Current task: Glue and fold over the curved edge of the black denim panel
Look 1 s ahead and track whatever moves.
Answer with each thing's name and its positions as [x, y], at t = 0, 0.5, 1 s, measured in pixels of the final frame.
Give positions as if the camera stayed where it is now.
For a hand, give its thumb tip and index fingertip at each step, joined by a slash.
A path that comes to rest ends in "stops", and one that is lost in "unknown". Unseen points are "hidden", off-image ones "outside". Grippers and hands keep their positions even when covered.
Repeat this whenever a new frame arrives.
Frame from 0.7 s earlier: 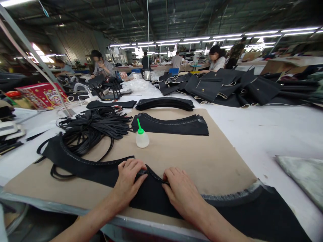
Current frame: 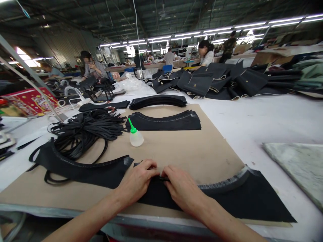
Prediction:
left hand: [152, 174]/[161, 177] [152, 176]/[164, 177] [152, 181]/[169, 179]
right hand: [168, 181]/[163, 180] [172, 180]/[167, 181] [178, 184]/[171, 186]

